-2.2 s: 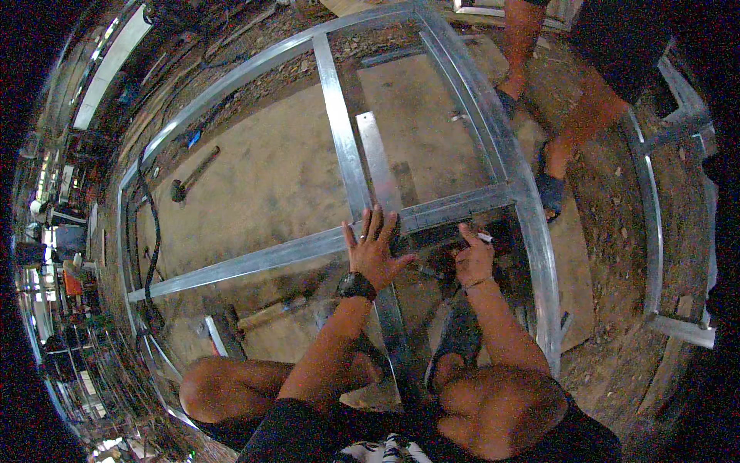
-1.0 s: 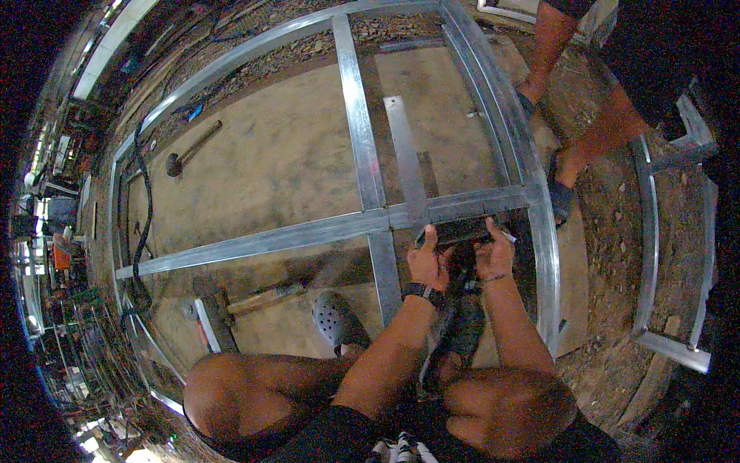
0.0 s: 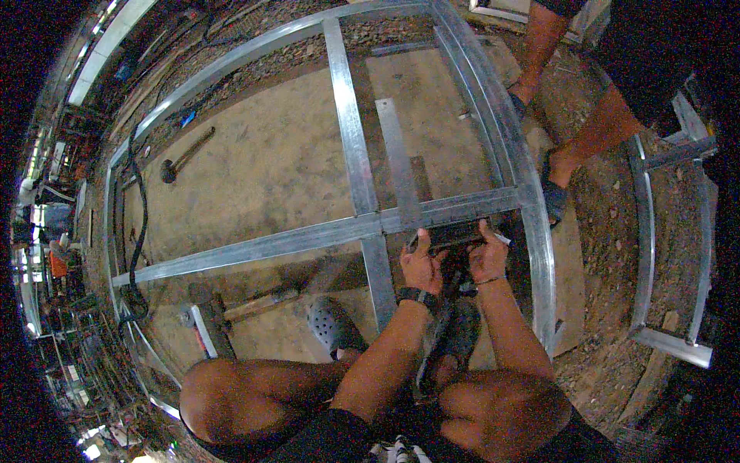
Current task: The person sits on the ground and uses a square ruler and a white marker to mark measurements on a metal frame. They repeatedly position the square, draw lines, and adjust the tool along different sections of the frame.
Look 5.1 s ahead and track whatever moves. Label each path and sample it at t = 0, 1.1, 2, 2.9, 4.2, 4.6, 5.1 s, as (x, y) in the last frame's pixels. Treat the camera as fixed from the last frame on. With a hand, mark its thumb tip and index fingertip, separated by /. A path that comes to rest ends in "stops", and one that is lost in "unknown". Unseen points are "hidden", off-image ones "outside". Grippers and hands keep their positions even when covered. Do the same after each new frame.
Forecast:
steel try square with black handle: (405, 188) (406, 191) (407, 166) (401, 147) (413, 186) stops
white marker: (501, 238) (533, 235) (413, 191) (406, 164) (452, 187) stops
right hand: (484, 220)/(487, 228) (530, 226)/(528, 214) (402, 209)/(411, 206) (395, 176)/(403, 173) (440, 189)/(441, 189) stops

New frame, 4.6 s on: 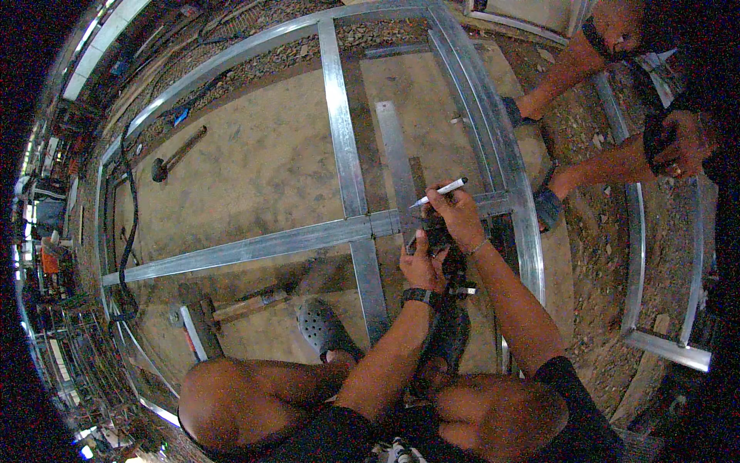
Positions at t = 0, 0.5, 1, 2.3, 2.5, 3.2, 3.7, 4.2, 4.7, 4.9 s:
steel try square with black handle: (402, 188) (403, 187) (400, 181) (399, 153) (407, 188) (295, 210) (286, 208) (291, 207) stops
white marker: (441, 192) (443, 192) (410, 197) (397, 175) (433, 177) (501, 294) (468, 272) (430, 269) (425, 264) (426, 256)
small metal latch piece: hidden hidden hidden hidden hidden (426, 274) (426, 274) (426, 272) (425, 266) (415, 254)
left hand: (426, 233)/(422, 231) (423, 232)/(422, 233) (420, 231)/(419, 230) (423, 232)/(417, 234) (427, 232)/(421, 233) (296, 248)/(307, 254) (287, 248)/(296, 248) (291, 245)/(289, 248) (304, 250)/(281, 249) (405, 270)/(386, 259)
right hand: (430, 193)/(427, 195) (431, 195)/(431, 195) (401, 207)/(410, 204) (387, 189)/(395, 178) (420, 182)/(420, 175) (494, 289)/(496, 280) (456, 275)/(470, 256) (433, 278)/(436, 267) (421, 275)/(426, 261) (416, 263)/(422, 250)

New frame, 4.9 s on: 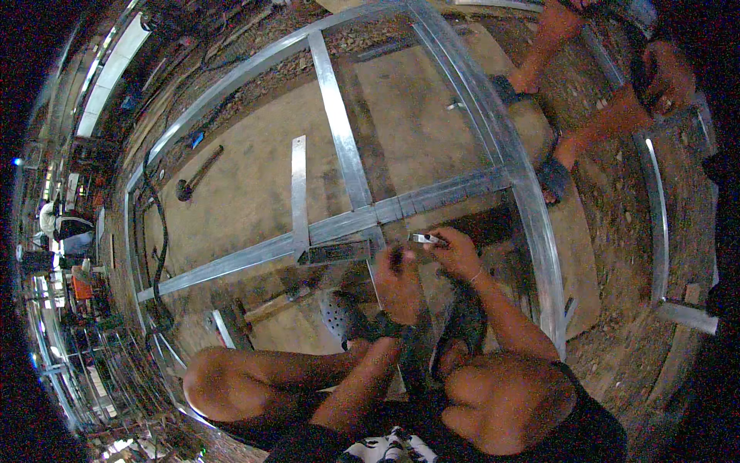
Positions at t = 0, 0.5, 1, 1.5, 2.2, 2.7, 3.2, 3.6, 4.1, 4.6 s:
white marker: (436, 241) (450, 215) stops
small metal latch piece: (421, 238) (427, 223) (419, 222) stops
left hand: (412, 255)/(394, 246) (417, 225)/(418, 226) (426, 236)/(413, 227) (426, 236)/(421, 234) (430, 244)/(420, 237) (436, 241)/(426, 228) (425, 232)/(426, 237) (428, 236)/(428, 234) (428, 237)/(422, 235) (420, 227)/(423, 227)
right hand: (426, 249)/(431, 236) (427, 227)/(435, 219) (422, 224)/(430, 220) (430, 220)/(436, 216) (433, 224)/(434, 227) stops

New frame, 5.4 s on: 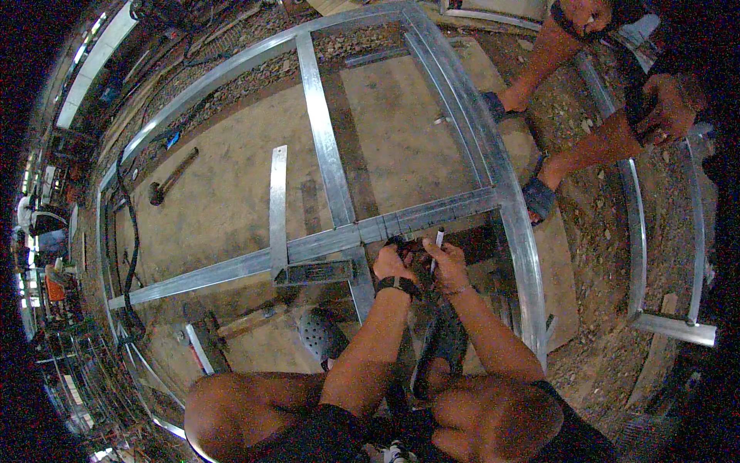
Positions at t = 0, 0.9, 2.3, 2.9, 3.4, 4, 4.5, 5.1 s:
white marker: (438, 245) (450, 218) (446, 219) (444, 224) (439, 223) (448, 259) (450, 285) (460, 281)
small metal latch piece: (404, 242) (409, 241) (404, 241) (407, 241) (404, 242) (403, 263) (369, 262) (305, 259)
left hand: (398, 244)/(405, 247) (402, 241)/(412, 245) (398, 239)/(408, 243) (407, 241)/(416, 248) (395, 239)/(406, 241) (416, 262)/(412, 261) (341, 269)/(323, 256) (311, 264)/(302, 249)
right hand: (427, 240)/(425, 250) (430, 230)/(438, 222) (423, 227)/(430, 222) (421, 232)/(428, 226) (417, 231)/(424, 227) (433, 259)/(431, 244) (441, 285)/(441, 274) (452, 280)/(454, 267)

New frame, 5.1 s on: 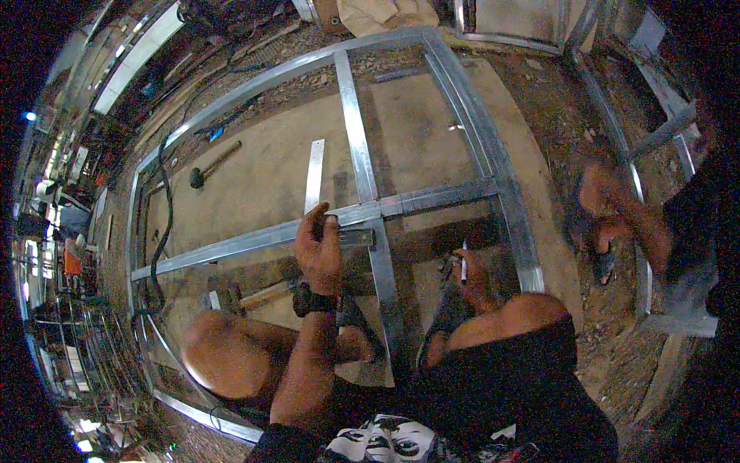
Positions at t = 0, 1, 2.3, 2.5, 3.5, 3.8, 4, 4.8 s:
white marker: (464, 263) (483, 257) (427, 228) (426, 229) (421, 229) (424, 228) (423, 228) (448, 234)
small metal latch piece: (330, 218) (418, 244) (400, 230) (399, 229) (398, 228) (400, 228) stops
left hand: (334, 220)/(328, 211) (405, 244)/(413, 246) (390, 230)/(399, 225) (391, 228)/(400, 225) (396, 224)/(409, 224) stops
right hand: (456, 262)/(457, 249) (471, 252)/(472, 239) (405, 230)/(410, 229) (406, 230)/(410, 230) (405, 229)/(410, 227) (407, 229)/(411, 228) (407, 229)/(411, 227) (435, 228)/(432, 235)

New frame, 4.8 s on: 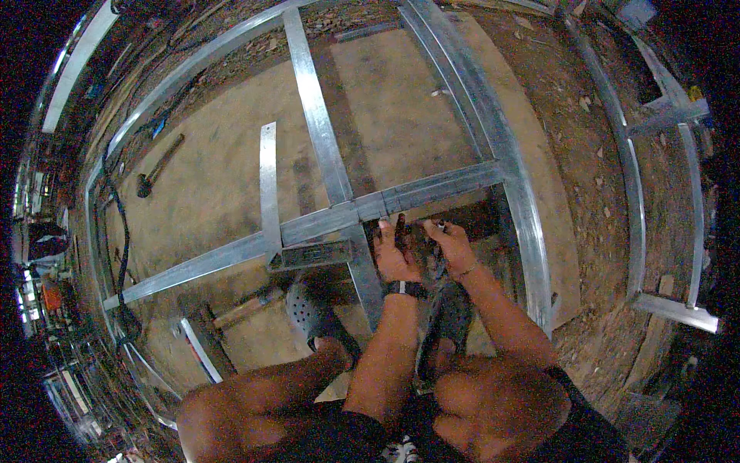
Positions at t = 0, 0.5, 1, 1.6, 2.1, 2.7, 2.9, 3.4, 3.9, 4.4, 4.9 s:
white marker: (439, 226) (440, 244) (442, 241) (450, 224) (376, 234) (375, 232) (377, 234) (380, 231) (461, 255) (504, 258) (460, 254)
small metal latch piece: (387, 223) (383, 224) (387, 224) (390, 222) hidden hidden hidden hidden (397, 225) (412, 227) (395, 217)
left hand: (379, 222)/(385, 217) (378, 221)/(382, 220) (381, 221)/(383, 220) (383, 222)/(389, 219) (386, 220)/(395, 221) (385, 222)/(394, 222) (386, 222)/(393, 223) (389, 223)/(395, 224) (400, 230)/(401, 229) (398, 225)/(401, 224) (393, 219)/(397, 217)
right hand: (425, 221)/(420, 226) (461, 223)/(446, 232) (464, 221)/(446, 230) (455, 221)/(451, 218) (380, 260)/(370, 237) (375, 257)/(372, 244) (377, 259)/(372, 244) (379, 261)/(373, 243) (451, 261)/(453, 247) (489, 262)/(491, 250) (458, 245)/(455, 240)

